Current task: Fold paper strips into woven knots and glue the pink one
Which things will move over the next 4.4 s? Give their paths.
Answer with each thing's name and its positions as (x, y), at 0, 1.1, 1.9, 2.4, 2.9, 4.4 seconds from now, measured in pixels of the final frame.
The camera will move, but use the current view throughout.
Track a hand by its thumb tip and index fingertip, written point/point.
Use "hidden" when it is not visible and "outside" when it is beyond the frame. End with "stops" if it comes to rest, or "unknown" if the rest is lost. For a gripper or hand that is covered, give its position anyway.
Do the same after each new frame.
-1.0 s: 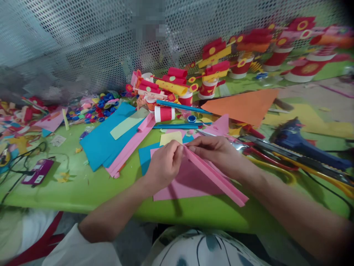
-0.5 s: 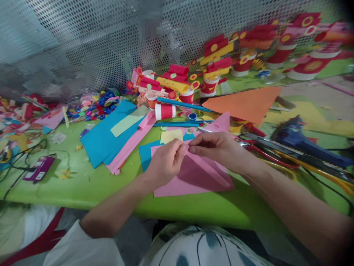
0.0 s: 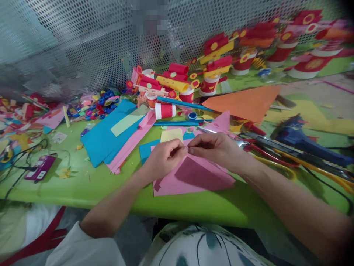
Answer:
folded pink paper strip knot: (186, 149) (181, 136) (189, 147) (187, 145) (181, 134) (184, 137)
left hand: (188, 149)/(183, 157) (178, 133)/(176, 140) (191, 150)/(189, 141) (187, 147)/(185, 148) (179, 134)/(176, 134) (184, 137)/(185, 135)
right hand: (188, 150)/(186, 151) (204, 125)/(198, 132) (188, 151)/(190, 153) (193, 146)/(192, 146) (183, 141)/(183, 139) (185, 143)/(183, 136)

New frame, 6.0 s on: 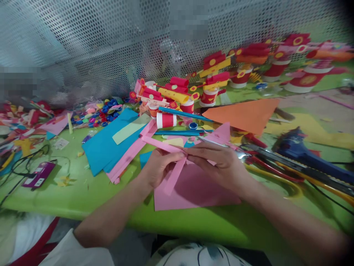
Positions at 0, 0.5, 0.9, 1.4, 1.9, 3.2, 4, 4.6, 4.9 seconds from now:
folded pink paper strip knot: (182, 154) (184, 153) (185, 155) (184, 156) (184, 155) (187, 156) (196, 143) (187, 148) (186, 148)
left hand: (187, 154)/(186, 149) (190, 155)/(189, 149) (191, 155)/(190, 151) (190, 155)/(189, 153) (187, 152)/(189, 150) (190, 161)/(188, 159) (171, 140)/(176, 143) (186, 147)/(188, 151) (186, 148)/(188, 149)
right hand: (192, 156)/(182, 151) (186, 157)/(185, 153) (189, 155)/(189, 159) (189, 157)/(188, 161) (187, 157)/(188, 159) (191, 151)/(192, 156) (199, 142)/(202, 144) (189, 151)/(190, 147) (189, 152)/(187, 148)

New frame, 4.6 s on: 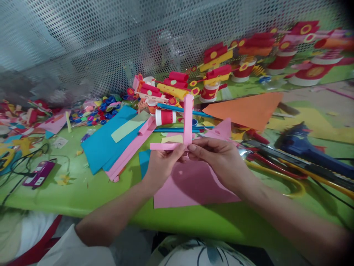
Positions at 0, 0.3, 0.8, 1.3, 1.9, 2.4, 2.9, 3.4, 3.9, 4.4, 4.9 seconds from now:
folded pink paper strip knot: (186, 146) (185, 146) (186, 149) (183, 152) (182, 152) (185, 153) (183, 152) (185, 148) (186, 149) (187, 151) (188, 154)
left hand: (185, 145)/(187, 148) (185, 146)/(187, 147) (184, 147)/(185, 151) (181, 143)/(182, 149) (184, 150)/(183, 147) (187, 151)/(186, 152) (183, 148)/(181, 151) (188, 149)/(191, 148) (188, 153)/(187, 153) (185, 149)/(183, 151) (187, 148)/(184, 152)
right hand: (188, 149)/(189, 144) (188, 150)/(186, 146) (188, 152)/(187, 147) (191, 150)/(181, 150) (189, 150)/(185, 144) (188, 149)/(188, 152) (186, 149)/(187, 153) (187, 148)/(193, 158) (187, 150)/(191, 153) (188, 151)/(192, 157) (188, 156)/(194, 158)

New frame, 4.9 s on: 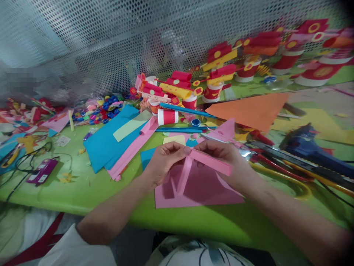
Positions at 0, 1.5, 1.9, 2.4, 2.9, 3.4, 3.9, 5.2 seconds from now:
folded pink paper strip knot: (191, 154) (191, 150) (190, 150) (189, 155) (192, 155) (190, 157) (191, 162) (191, 148)
left hand: (190, 149)/(187, 152) (194, 155)/(188, 151) (190, 151)/(189, 150) (193, 155)/(189, 156) (195, 156)/(192, 154) (192, 155)/(190, 160) (194, 161)/(187, 166) (193, 151)/(194, 158)
right hand: (192, 156)/(197, 158) (193, 150)/(194, 148) (193, 152)/(194, 148) (192, 154)/(190, 150) (195, 152)/(193, 154) (191, 157)/(190, 156) (191, 162)/(188, 152) (191, 149)/(194, 154)

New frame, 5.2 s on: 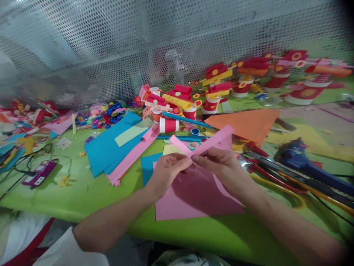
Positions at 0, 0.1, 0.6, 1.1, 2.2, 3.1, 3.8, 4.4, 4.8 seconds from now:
left hand: (193, 158)/(193, 165) (193, 159)/(189, 163) (189, 154)/(187, 156) (190, 158)/(188, 158) (185, 151)/(187, 154) (192, 160)/(191, 156) (194, 162)/(193, 165) (191, 163)/(192, 164) (197, 168)/(193, 167)
right hand: (191, 155)/(194, 161) (191, 160)/(191, 164) (189, 161)/(191, 164) (189, 164)/(191, 162) (195, 159)/(188, 157) (191, 158)/(191, 153) (192, 159)/(191, 161) (191, 160)/(190, 160) (194, 162)/(196, 161)

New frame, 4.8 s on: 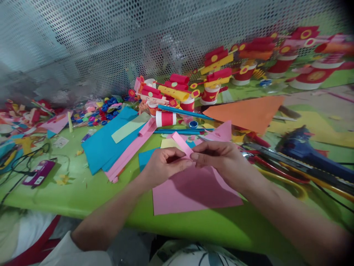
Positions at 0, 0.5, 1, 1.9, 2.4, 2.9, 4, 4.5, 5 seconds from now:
left hand: (194, 162)/(191, 162) (177, 151)/(178, 150) (186, 157)/(186, 155) (184, 156)/(184, 153) (184, 157)/(188, 152) (185, 156)/(188, 158) (186, 155)/(186, 155) (180, 149)/(180, 147) (192, 152)/(192, 150)
right hand: (191, 157)/(193, 155) (192, 153)/(194, 149) (185, 159)/(185, 157) (187, 156)/(186, 157) (188, 156)/(187, 155) (186, 155)/(183, 156) (184, 156)/(186, 162) (186, 156)/(188, 160) (191, 149)/(192, 153)

